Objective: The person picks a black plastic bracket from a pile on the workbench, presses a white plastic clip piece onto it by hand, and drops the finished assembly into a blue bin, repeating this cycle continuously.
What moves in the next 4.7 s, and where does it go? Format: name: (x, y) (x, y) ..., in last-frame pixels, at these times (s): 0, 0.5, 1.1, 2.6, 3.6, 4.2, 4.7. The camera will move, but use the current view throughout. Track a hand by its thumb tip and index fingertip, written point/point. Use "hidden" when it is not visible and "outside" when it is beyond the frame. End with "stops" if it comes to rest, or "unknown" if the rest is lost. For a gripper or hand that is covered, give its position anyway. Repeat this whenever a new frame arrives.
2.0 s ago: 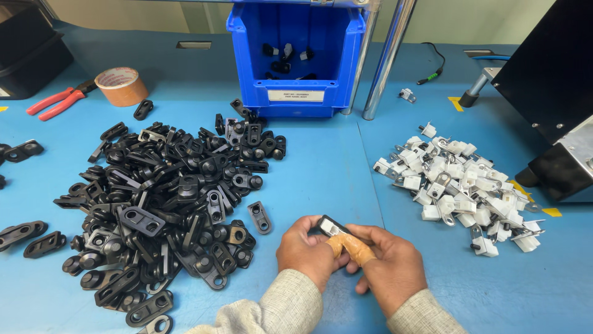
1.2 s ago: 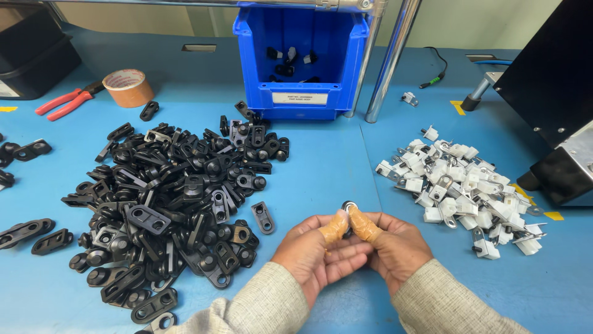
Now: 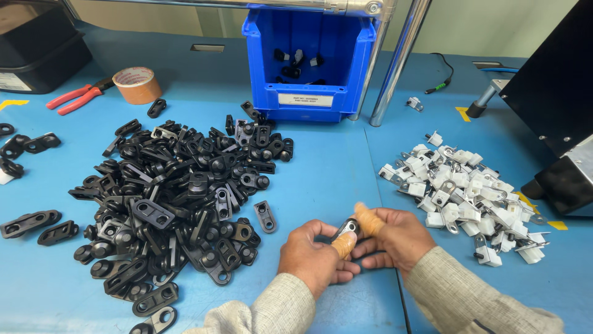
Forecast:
black plastic bracket: (265, 216) (265, 216) (265, 216) (310, 239) (333, 237) (339, 241) (333, 245)
white plastic clip with metal tab: (388, 173) (388, 173) (388, 173) (355, 209) (364, 231) (346, 228) (336, 238)
left hand: (348, 234)/(342, 237) (349, 228)/(341, 235) (359, 244)/(335, 207) (308, 233)/(297, 225) (326, 231)/(316, 230) (327, 238)/(325, 240) (320, 237)/(324, 245)
right hand: (361, 210)/(356, 227) (354, 219)/(346, 220) (367, 223)/(357, 217) (352, 219)/(350, 196) (360, 241)/(366, 218) (358, 247)/(351, 213) (355, 253)/(339, 230)

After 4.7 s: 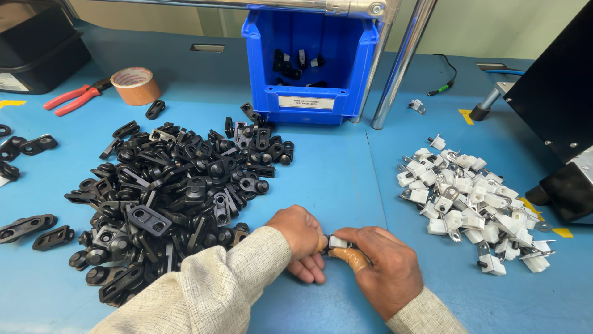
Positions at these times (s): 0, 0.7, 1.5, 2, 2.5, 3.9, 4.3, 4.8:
black plastic bracket: (334, 249) (337, 243) (331, 248) (329, 253) (328, 249) (325, 235) (322, 234) (325, 239)
white plastic clip with metal tab: (337, 242) (337, 228) (333, 235) (327, 244) (330, 228) (403, 141) stops
white plastic clip with metal tab: hidden hidden hidden hidden hidden (333, 222) (325, 225) (325, 237)
left hand: (321, 241)/(325, 248) (336, 248)/(320, 250) (314, 246)/(306, 245) (312, 239)/(311, 250) (319, 231)/(312, 231) (325, 239)/(322, 221) (325, 238)/(316, 219) (332, 250)/(326, 224)
right hand: (356, 257)/(340, 233) (340, 236)/(339, 221) (341, 247)/(336, 222) (353, 254)/(326, 233) (326, 239)/(326, 218) (339, 228)/(333, 211) (338, 225)/(333, 218) (341, 233)/(336, 234)

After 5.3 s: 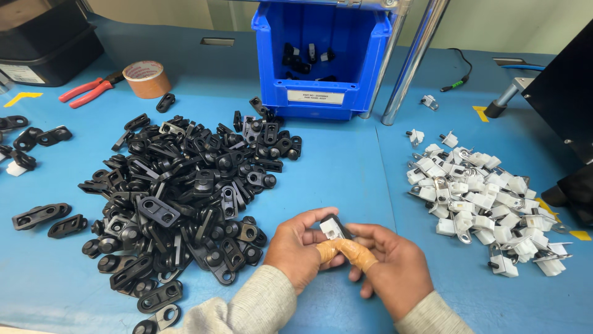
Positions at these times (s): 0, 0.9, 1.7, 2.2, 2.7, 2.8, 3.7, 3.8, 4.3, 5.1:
black plastic bracket: (337, 230) (344, 235) (346, 218) (337, 218) (339, 233) (340, 238) (347, 232) (348, 229) (346, 230) (343, 226)
white plastic clip with metal tab: (331, 229) (346, 236) (345, 217) (337, 216) (340, 235) (341, 239) (349, 232) (350, 228) (348, 228) (343, 223)
left hand: (337, 245)/(336, 211) (349, 245)/(342, 238) (346, 218)/(346, 226) (344, 220)/(341, 226) (348, 245)/(336, 235) (347, 251)/(335, 236) (351, 242)/(343, 229) (350, 236)/(340, 228) (352, 235)/(346, 233) (338, 235)/(346, 233)
right hand: (356, 251)/(350, 229) (371, 236)/(359, 222) (359, 221)/(352, 222) (354, 221)/(348, 216) (354, 223)/(345, 215) (356, 229)/(347, 221) (378, 208)/(360, 219) (381, 211)/(362, 220) (398, 181)/(389, 193) (356, 220)/(352, 221)

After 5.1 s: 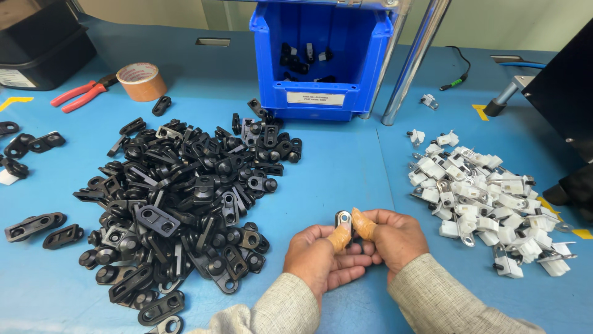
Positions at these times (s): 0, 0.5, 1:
white plastic clip with metal tab: (344, 224) (343, 223) (352, 234)
left hand: (339, 236)/(347, 234) (351, 228)/(342, 232) (358, 241)/(346, 236)

